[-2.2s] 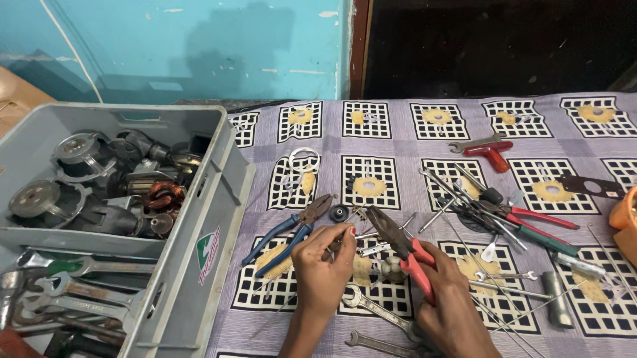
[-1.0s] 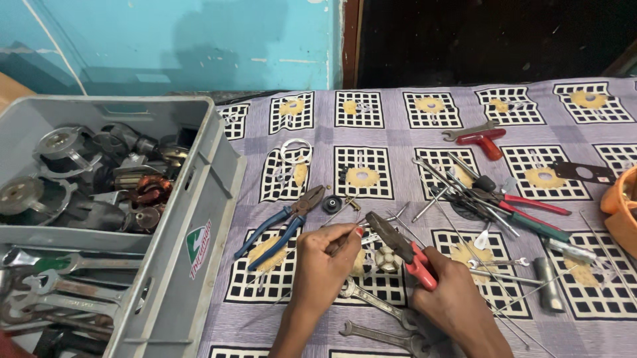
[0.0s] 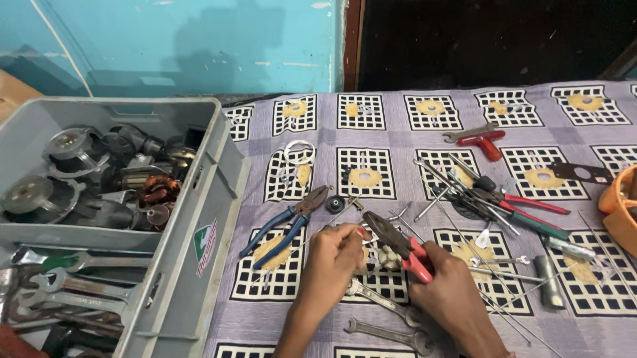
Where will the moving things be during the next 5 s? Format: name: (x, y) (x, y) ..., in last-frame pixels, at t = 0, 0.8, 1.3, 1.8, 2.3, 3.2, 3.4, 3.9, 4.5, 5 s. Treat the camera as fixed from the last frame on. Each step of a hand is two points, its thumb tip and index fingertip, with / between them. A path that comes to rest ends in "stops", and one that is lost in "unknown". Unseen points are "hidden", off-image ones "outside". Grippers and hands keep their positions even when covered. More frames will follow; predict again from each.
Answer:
red-handled combination pliers: (409, 252) (439, 233) (460, 231) (455, 232) (454, 236) (452, 231) stops
bunch of thin metal spokes: (323, 251) (317, 256) (277, 275) (275, 275) (277, 266) (254, 173) (275, 179) (337, 218) (326, 212) (341, 223)
left hand: (360, 234)/(370, 245) (356, 230)/(363, 228) (314, 229)/(314, 223) (306, 244)/(305, 245) (298, 240)/(310, 227) (281, 187)/(283, 181) (286, 183)/(288, 179) (340, 221)/(338, 212) (354, 227)/(361, 224) (359, 233)/(364, 228)
right hand: (415, 284)/(417, 257) (453, 268)/(464, 233) (465, 260)/(487, 234) (457, 261)/(479, 232) (434, 252)/(446, 236) (398, 274)/(382, 261) (391, 287)/(369, 274) (414, 263)/(403, 243) (412, 265)/(391, 254) (400, 285)/(389, 272)

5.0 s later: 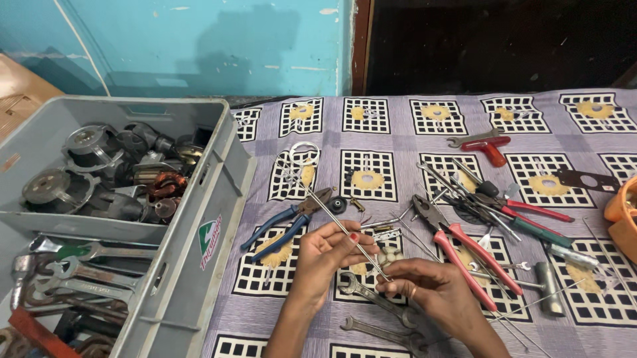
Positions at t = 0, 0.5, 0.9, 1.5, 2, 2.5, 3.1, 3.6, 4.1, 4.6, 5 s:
bunch of thin metal spokes: (338, 224) (327, 219) (322, 220) (325, 220) (324, 218) (336, 205) (379, 226) (397, 260) (386, 205) (401, 198) (410, 198)
left hand: (354, 233)/(360, 229) (354, 233)/(360, 228) (353, 232)/(359, 226) (353, 233)/(359, 226) (356, 234)/(360, 226) (376, 247)/(382, 240) (392, 263)/(398, 254) (400, 266)/(405, 257) (397, 189)/(406, 175) (421, 174)/(429, 152) (436, 169)/(450, 153)
right hand: (395, 286)/(385, 273) (394, 279)/(388, 262) (395, 275)/(390, 260) (407, 265)/(393, 259) (407, 264)/(392, 259) (398, 275)/(385, 274) (394, 277)/(383, 283) (396, 271)/(386, 281) (393, 271)/(382, 283) (395, 269)/(384, 279) (398, 267)/(386, 275)

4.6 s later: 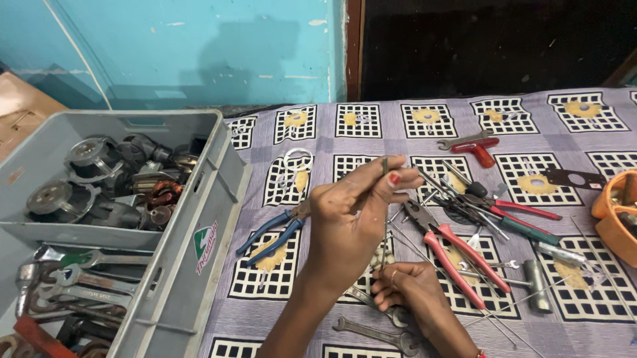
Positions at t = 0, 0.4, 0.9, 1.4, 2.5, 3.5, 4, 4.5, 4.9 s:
bunch of thin metal spokes: (385, 199) (394, 198) (387, 198) (381, 199) (365, 216) (322, 219) (350, 244) (326, 220) (320, 220)
thin metal spoke: (503, 309) (503, 309) (503, 309) (503, 309) (503, 309) (498, 306) (444, 258) (425, 247) (471, 248)
left hand: (394, 174)/(402, 153) (409, 169)/(422, 154) (395, 183)/(402, 162) (384, 186)/(391, 172) (378, 231)/(383, 220) (338, 238)/(342, 231) (355, 253)/(364, 248) (343, 243)/(349, 240) (334, 240)/(341, 233)
right hand: (386, 269)/(375, 280) (389, 268)/(378, 276) (391, 266)/(381, 275) (390, 267)/(380, 275) (382, 267)/(373, 275) (445, 340)/(423, 329) (456, 225)/(451, 216) (441, 243)/(438, 240) (465, 248)/(466, 242)

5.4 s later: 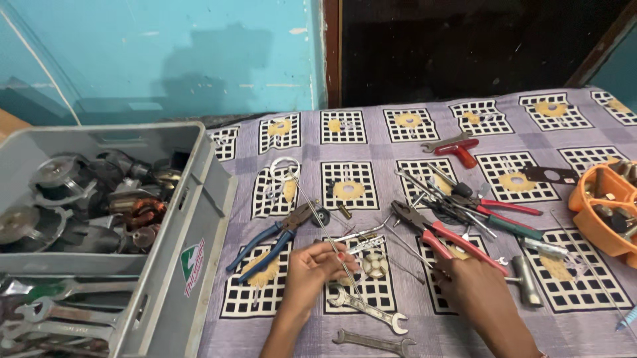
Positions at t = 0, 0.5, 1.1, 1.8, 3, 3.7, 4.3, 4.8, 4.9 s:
bunch of thin metal spokes: (326, 234) (368, 281) (393, 280) (392, 284) (397, 286) (331, 230) (355, 239) (341, 224) (341, 224)
thin metal spoke: (457, 245) (453, 243) (409, 285) (409, 287) (410, 279) (340, 226) (366, 230) (346, 222) (345, 222)
left hand: (341, 254)/(346, 248) (366, 275)/(371, 270) (396, 308)/(401, 308) (395, 315)/(401, 313) (396, 317)/(402, 313) (357, 260)/(361, 250) (371, 267)/(376, 254) stops
right hand: (437, 278)/(444, 275) (453, 243)/(447, 242) (418, 263)/(415, 252) (414, 265)/(411, 258) (411, 266)/(408, 261) (379, 299)/(367, 308) (383, 292)/(372, 303) stops

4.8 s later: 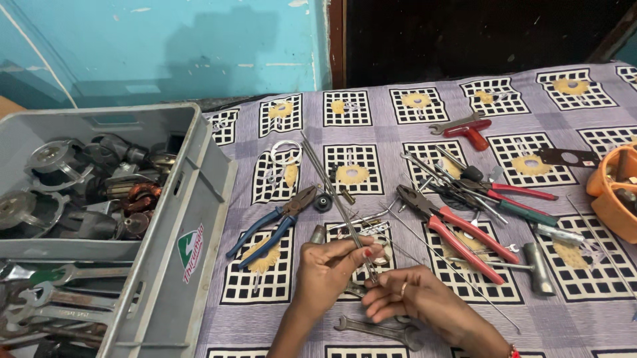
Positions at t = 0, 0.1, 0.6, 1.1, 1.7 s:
bunch of thin metal spokes: (340, 209) (340, 209) (343, 210) (385, 243) (373, 226)
thin metal spoke: (343, 207) (343, 207) (347, 205) (391, 243) (381, 224)
left hand: (368, 251)/(373, 239) (368, 251)/(373, 240) (373, 254)/(377, 241) (387, 260)/(392, 246) (381, 253)/(387, 243)

